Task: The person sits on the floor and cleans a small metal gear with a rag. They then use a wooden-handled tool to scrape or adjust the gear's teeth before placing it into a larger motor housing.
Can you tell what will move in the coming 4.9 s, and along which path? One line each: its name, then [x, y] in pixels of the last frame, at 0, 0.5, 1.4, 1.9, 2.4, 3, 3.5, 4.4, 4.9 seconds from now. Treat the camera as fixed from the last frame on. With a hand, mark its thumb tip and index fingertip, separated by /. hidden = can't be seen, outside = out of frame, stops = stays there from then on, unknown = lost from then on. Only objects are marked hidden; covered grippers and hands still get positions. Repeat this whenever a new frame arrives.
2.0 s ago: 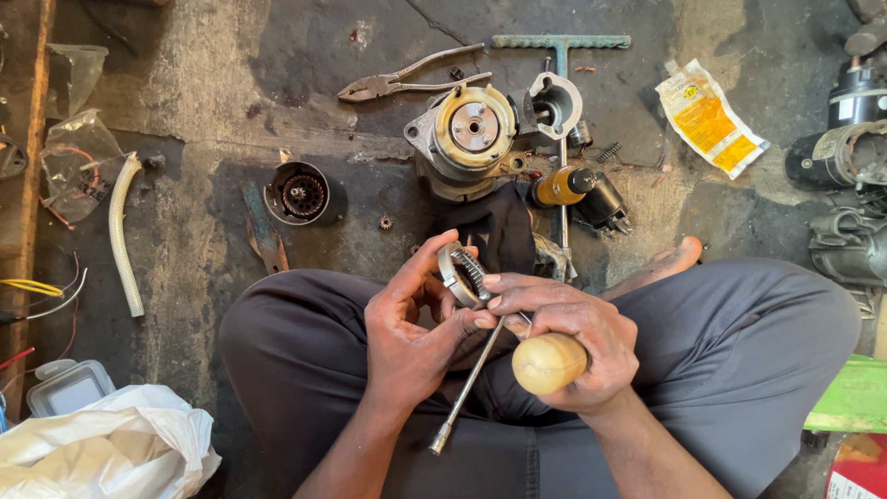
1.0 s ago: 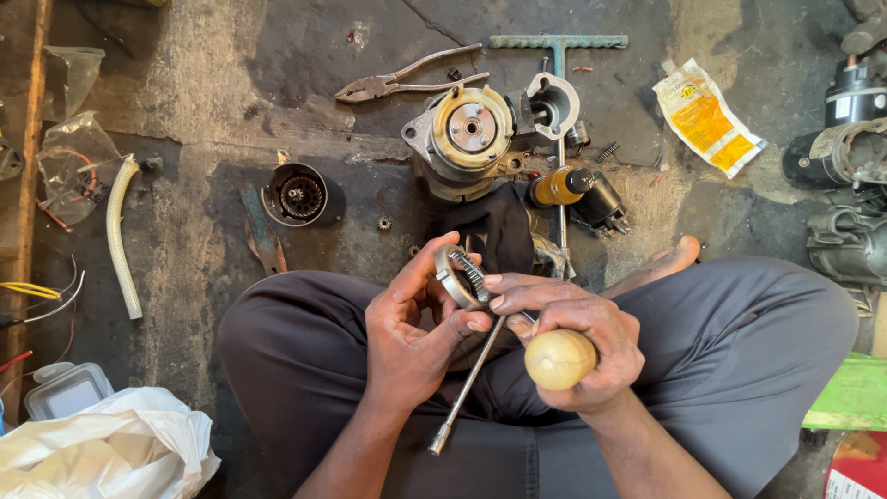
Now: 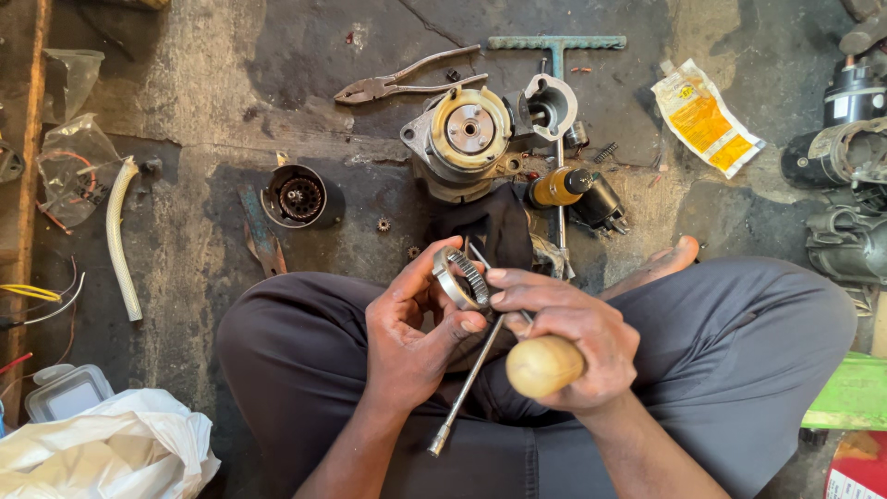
metal ring gear: [460, 279] [456, 276] [455, 277] [456, 276] [458, 276] [457, 272] [457, 271] [445, 271] [442, 271]
wooden-handled screwdriver: [541, 358] [550, 369] [563, 369] [552, 374] [558, 371] [578, 269] [554, 235] [526, 244] [539, 234]
left hand: [486, 317]/[455, 243] [471, 319]/[454, 243] [476, 316]/[451, 240] [481, 313]/[450, 238] [481, 313]/[451, 236] [481, 309]/[445, 231] [481, 312]/[443, 230] [472, 309]/[431, 226] [467, 309]/[431, 229]
right hand: [504, 313]/[537, 320] [500, 330]/[538, 331] [515, 326]/[551, 327] [508, 334]/[541, 337] [510, 332]/[546, 333] [551, 265]/[559, 258] [530, 243]/[547, 240] [509, 262]/[513, 257] [520, 252]/[516, 242]

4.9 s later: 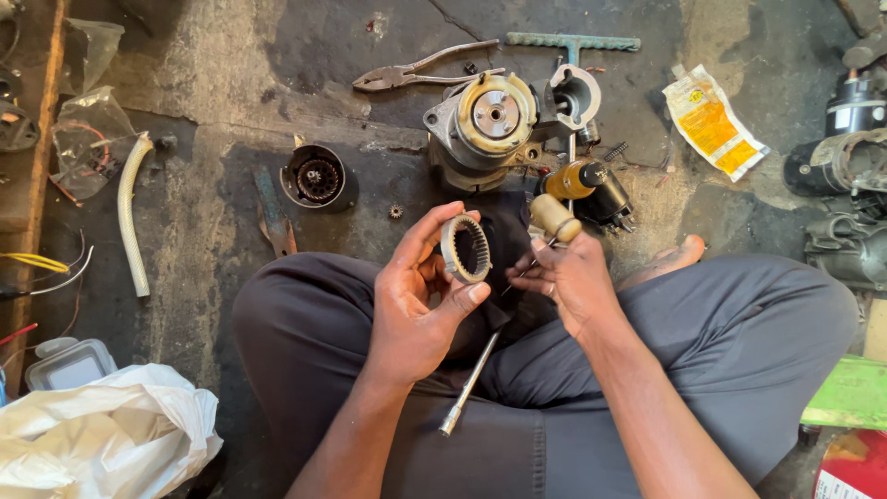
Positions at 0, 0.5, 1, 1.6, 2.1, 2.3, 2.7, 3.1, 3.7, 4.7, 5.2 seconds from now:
metal ring gear: [466, 248] [463, 245] [476, 257] [495, 268] [493, 266] [494, 266] [496, 272] [514, 286] [504, 273] [520, 286] [514, 278]
wooden-handled screwdriver: [553, 225] [501, 273] [645, 227] [609, 249] [640, 236] [640, 235] [613, 256] [591, 214] [624, 218] [593, 215] [593, 222]
black rag: [504, 243] [505, 233] [518, 247] [503, 229] [511, 236] [510, 235] [498, 227] [497, 232] [517, 241] [499, 228] [492, 228]
left hand: [490, 286]/[457, 207] [487, 284]/[453, 206] [496, 298]/[472, 215] [511, 310]/[491, 232] [513, 307]/[492, 227] [517, 309]/[492, 229] [518, 312]/[495, 236] [530, 323]/[510, 248] [528, 313]/[500, 229] [526, 322]/[518, 248] [528, 321]/[508, 243]
right hand: [533, 241]/[529, 232] [495, 309]/[505, 298] [553, 270]/[591, 267] [507, 261]/[538, 277] [529, 261]/[562, 262] [529, 266]/[561, 260] [504, 263]/[534, 265] [512, 280]/[547, 281] [543, 285]/[573, 278] [512, 281]/[533, 271] [520, 276]/[538, 275]

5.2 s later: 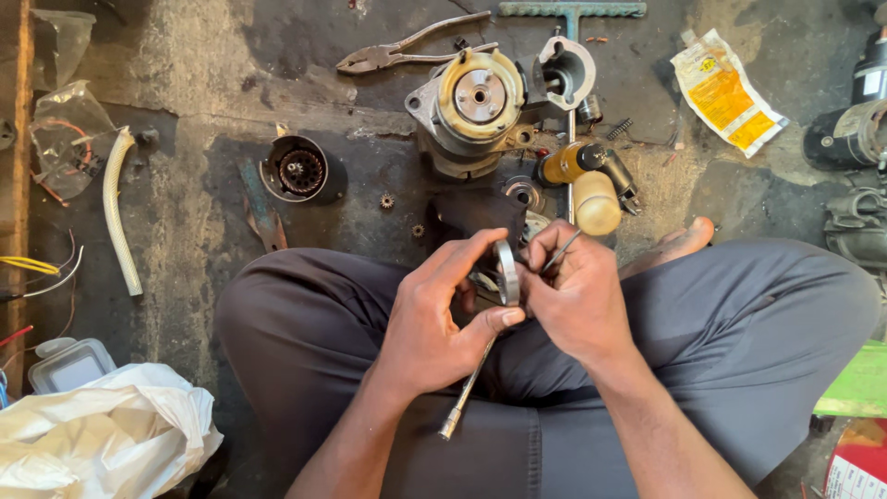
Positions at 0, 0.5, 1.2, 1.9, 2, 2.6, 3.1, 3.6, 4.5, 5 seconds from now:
metal ring gear: [506, 273] [500, 276] [500, 275] [502, 273] [502, 271] [516, 281] [524, 290] [530, 301] stops
wooden-handled screwdriver: [593, 209] [609, 203] [591, 203] [604, 196] [601, 198] [565, 206] [580, 204] [570, 203] [582, 197] [586, 201]
left hand: [521, 319]/[499, 236] [520, 324]/[499, 233] [525, 322]/[480, 222] [515, 314]/[461, 253] [516, 317]/[460, 252] [529, 319]/[466, 263] [502, 299]/[471, 276] [505, 304]/[489, 294] [517, 308]/[506, 306] [515, 326]/[508, 326]
right hand: [515, 268]/[534, 268] [532, 267]/[558, 265] [514, 267]/[529, 246] [543, 267]/[552, 248] [539, 274]/[547, 252] [518, 270]/[527, 257] [526, 282]/[524, 260] [532, 282]/[527, 263] [544, 289]/[539, 269] [543, 306]/[538, 283]

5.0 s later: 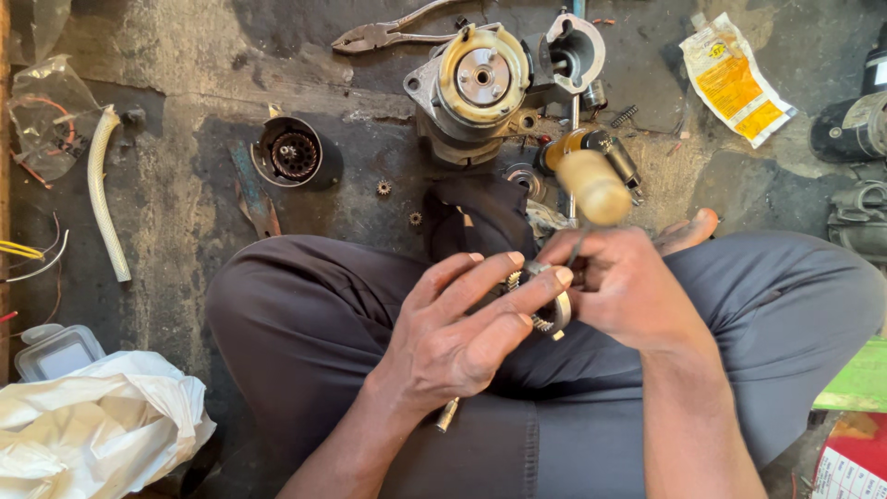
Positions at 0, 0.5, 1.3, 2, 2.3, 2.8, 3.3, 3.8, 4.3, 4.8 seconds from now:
metal ring gear: [541, 299] [540, 294] [534, 290] [507, 300] [350, 231] [467, 246] [503, 239] [497, 228] [485, 231] [485, 257]
wooden-handled screwdriver: [593, 193] [624, 232] [627, 224] [537, 243] [503, 250] stops
black rag: [480, 216] [467, 219] [470, 218] [473, 215] [469, 196] stops
left hand: [519, 321]/[513, 322] [518, 313]/[513, 316] [503, 297]/[487, 317] [464, 301]/[471, 290] [396, 272]/[283, 246] [470, 281]/[436, 248] [501, 288]/[459, 197] [476, 268]/[470, 194] [466, 260]/[446, 172] [457, 252]/[417, 153]
right hand: [547, 300]/[541, 276] [549, 297]/[543, 288] [557, 292]/[542, 284] [517, 280]/[515, 269] [587, 257]/[572, 251] [529, 285]/[523, 222] [533, 250]/[518, 210] [521, 261]/[513, 176] [500, 275]/[501, 190] [499, 308]/[513, 197]

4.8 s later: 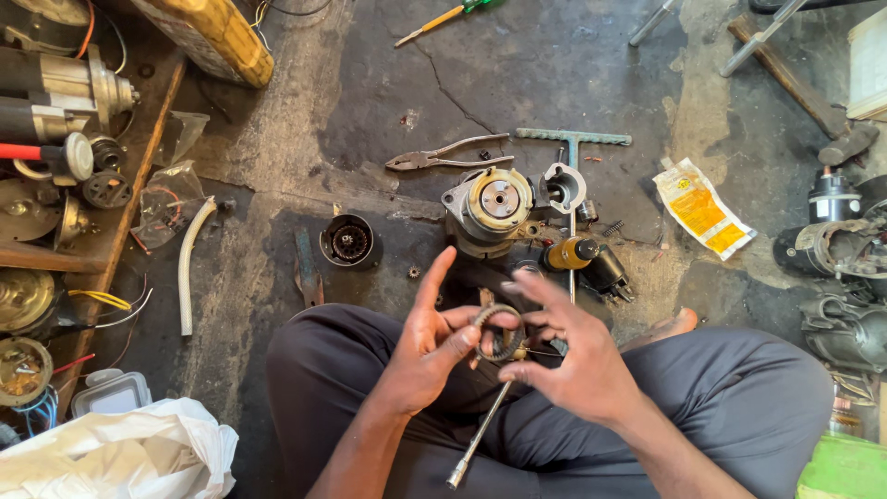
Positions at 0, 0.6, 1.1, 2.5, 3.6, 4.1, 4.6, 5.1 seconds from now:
metal ring gear: [498, 333] [512, 218] [498, 197] [502, 197] [499, 200] [494, 199] [501, 202] [501, 202]
black rag: [480, 281] [480, 281] [480, 281] [480, 281] [480, 281] [480, 281] [480, 281] [499, 312]
left hand: [477, 326]/[448, 251] [452, 300]/[456, 270] [451, 289]/[455, 265] [474, 214]/[466, 206] [416, 188]/[414, 174] [400, 176]/[401, 166] [395, 173]/[395, 164] [402, 177]/[401, 170]
right hand: [508, 377]/[520, 287] [503, 254]/[527, 181] [505, 237]/[510, 151] [533, 230]/[502, 165] [532, 229]/[505, 163] [524, 231]/[494, 161] [511, 296]/[531, 267] [538, 344]/[545, 330]

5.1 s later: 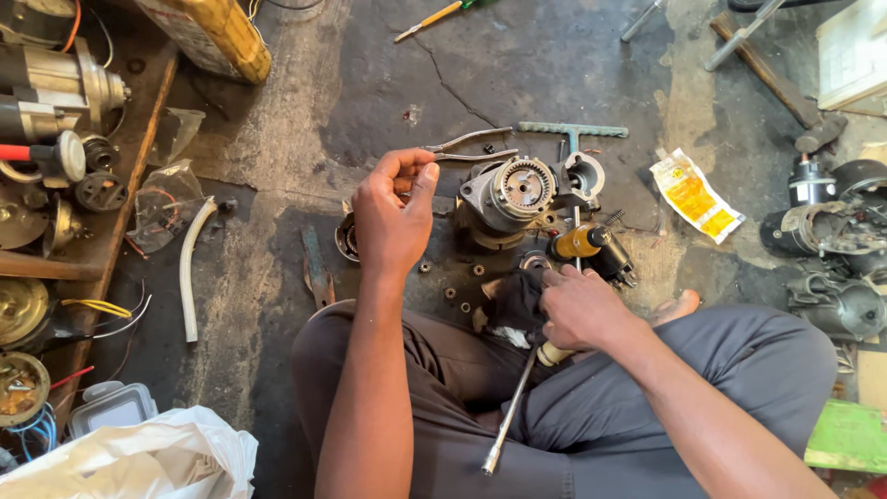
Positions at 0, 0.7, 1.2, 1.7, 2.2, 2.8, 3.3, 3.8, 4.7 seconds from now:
black rag: [520, 298] [543, 302] [507, 310] [529, 299] [524, 289] [550, 278] [556, 287] [560, 285] [562, 290]
left hand: [433, 165]/[429, 158] [438, 168]/[431, 164] [465, 246]/[460, 241] [504, 294]/[484, 284] [506, 295]/[487, 296] [544, 286]/[538, 270] [545, 280]/[540, 268] [540, 276]/[539, 262] [542, 283]/[543, 279]
right hand: [554, 329]/[559, 316] [477, 270]/[476, 267] [508, 277]/[508, 265] [589, 281]/[584, 278] [582, 285]/[575, 281] [566, 287]/[578, 267] [568, 293]/[578, 286] [578, 280]/[586, 270] [590, 295]/[581, 269]

